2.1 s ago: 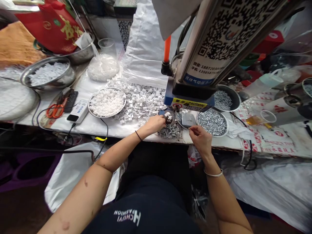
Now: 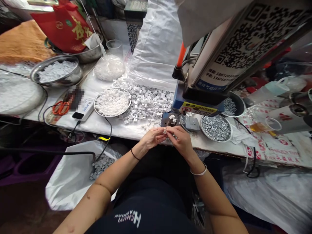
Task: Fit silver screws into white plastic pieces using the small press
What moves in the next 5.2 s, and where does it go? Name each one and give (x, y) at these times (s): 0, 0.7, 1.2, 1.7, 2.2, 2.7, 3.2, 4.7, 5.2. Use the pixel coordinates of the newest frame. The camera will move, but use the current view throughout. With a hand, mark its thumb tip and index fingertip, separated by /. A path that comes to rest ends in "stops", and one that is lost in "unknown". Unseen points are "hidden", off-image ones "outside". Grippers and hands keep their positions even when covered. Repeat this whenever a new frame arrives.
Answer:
small white plastic piece: (165, 131) (177, 118) hidden hidden hidden hidden hidden hidden hidden
left hand: (165, 128)/(164, 129) (170, 116)/(172, 112) (173, 116)/(175, 115) (177, 122)/(178, 118) (178, 118)/(176, 115) (173, 113)/(170, 113) (175, 120)/(176, 120) (171, 132)/(169, 131) (156, 123)/(158, 122)
right hand: (168, 132)/(163, 130) (180, 119)/(179, 118) (175, 120)/(174, 121) (190, 132)/(186, 123) (183, 120)/(180, 116) (175, 116)/(176, 115) (177, 124)/(175, 123) (174, 135)/(170, 135) (167, 132)/(164, 130)

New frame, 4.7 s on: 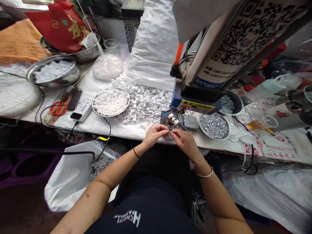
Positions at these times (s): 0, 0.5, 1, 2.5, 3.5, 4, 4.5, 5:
small white plastic piece: hidden hidden (151, 120) (175, 116) hidden hidden hidden hidden
left hand: (170, 131)/(168, 130) (155, 122)/(157, 121) (153, 121)/(153, 119) (172, 115)/(174, 113) (177, 122)/(178, 118) (181, 119)/(173, 121) (172, 132)/(170, 132) (171, 130)/(172, 131)
right hand: (173, 133)/(170, 134) (167, 131)/(164, 129) (169, 130)/(169, 129) (177, 117)/(175, 117) (181, 126)/(182, 120) (186, 121)/(185, 122) (207, 128)/(207, 129) (207, 127)/(207, 128)

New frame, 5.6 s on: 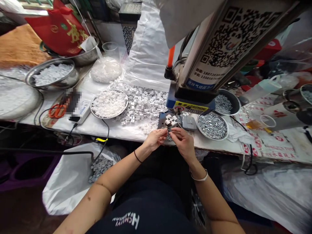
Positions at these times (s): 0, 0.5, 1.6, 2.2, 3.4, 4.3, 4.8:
small white plastic piece: hidden hidden hidden (165, 132) (172, 117) hidden hidden
silver screw: (169, 131) (166, 132) (163, 134) (167, 130) hidden hidden hidden
left hand: (168, 129)/(166, 133) (166, 134)/(166, 136) (140, 118)/(138, 116) (164, 131)/(165, 129) (171, 119)/(172, 113) (174, 121)/(174, 116) (170, 117)/(172, 114)
right hand: (171, 134)/(170, 131) (168, 137)/(164, 135) (163, 136)/(164, 134) (169, 132)/(168, 131) (174, 118)/(172, 117) (188, 127)/(182, 119) (181, 127)/(176, 123)

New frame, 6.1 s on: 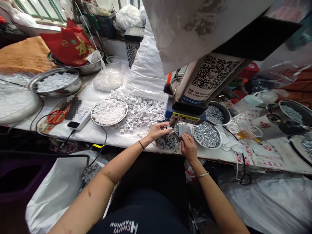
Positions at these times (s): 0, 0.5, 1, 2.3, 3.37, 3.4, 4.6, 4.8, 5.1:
silver screw: hidden hidden hidden hidden (206, 136) (206, 137) (167, 138) stops
left hand: (172, 130)/(174, 125) (167, 125)/(169, 121) (171, 121)/(168, 126) (172, 126)/(171, 127) (163, 135)/(162, 136) (163, 135)/(162, 136) (166, 136)/(166, 139) (167, 138)/(166, 140) (157, 130)/(157, 133)
right hand: (183, 141)/(181, 134) (169, 130)/(168, 126) unknown

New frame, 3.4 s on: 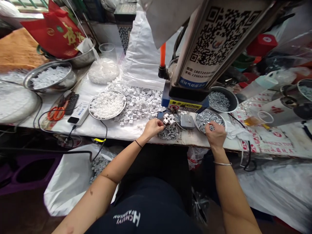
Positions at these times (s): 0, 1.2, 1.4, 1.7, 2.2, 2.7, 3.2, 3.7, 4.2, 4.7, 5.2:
small white plastic piece: hidden hidden hidden hidden (145, 116) (160, 129) (162, 130) (170, 116) (170, 116) hidden hidden
silver screw: (210, 125) (167, 129) (166, 129) (166, 128) (166, 131) (161, 127) hidden hidden hidden hidden hidden
left hand: (164, 127)/(163, 127) (166, 127)/(166, 130) (166, 129)/(167, 131) (157, 121)/(157, 125) (147, 117)/(147, 118) (160, 127)/(160, 126) (162, 131)/(162, 130) (170, 121)/(169, 112) (171, 121)/(170, 112) (171, 120)/(171, 113) (172, 120)/(173, 117)
right hand: (209, 125)/(207, 125) (169, 130)/(168, 129) (167, 131)/(165, 130) (168, 131)/(167, 128) (166, 132)/(167, 131) (163, 127)/(160, 125) (164, 136)/(160, 132) (172, 116)/(170, 116) (172, 116)/(169, 116) (173, 120)/(166, 118) (188, 133)/(182, 123)

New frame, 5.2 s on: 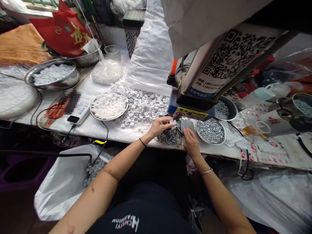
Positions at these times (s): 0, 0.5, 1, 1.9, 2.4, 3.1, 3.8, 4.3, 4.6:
white plastic cross-shaped block: (173, 123) (172, 122) (152, 141) hidden hidden hidden hidden hidden hidden
silver screw: hidden hidden hidden hidden hidden (205, 131) (180, 138) (179, 143) (172, 139)
left hand: (174, 125)/(175, 122) (176, 126)/(175, 121) (161, 141)/(162, 137) (140, 127)/(142, 125) (171, 124)/(174, 125) (173, 125)/(175, 124) (169, 134)/(169, 135) (167, 138)/(167, 135) (168, 140)/(168, 138)
right hand: (188, 138)/(183, 128) (184, 138)/(184, 130) (184, 138)/(186, 130) (185, 139)/(186, 130) (203, 135)/(204, 129) (206, 130)/(208, 132) (182, 141)/(180, 138) (179, 145)/(177, 143) (173, 142)/(171, 140)

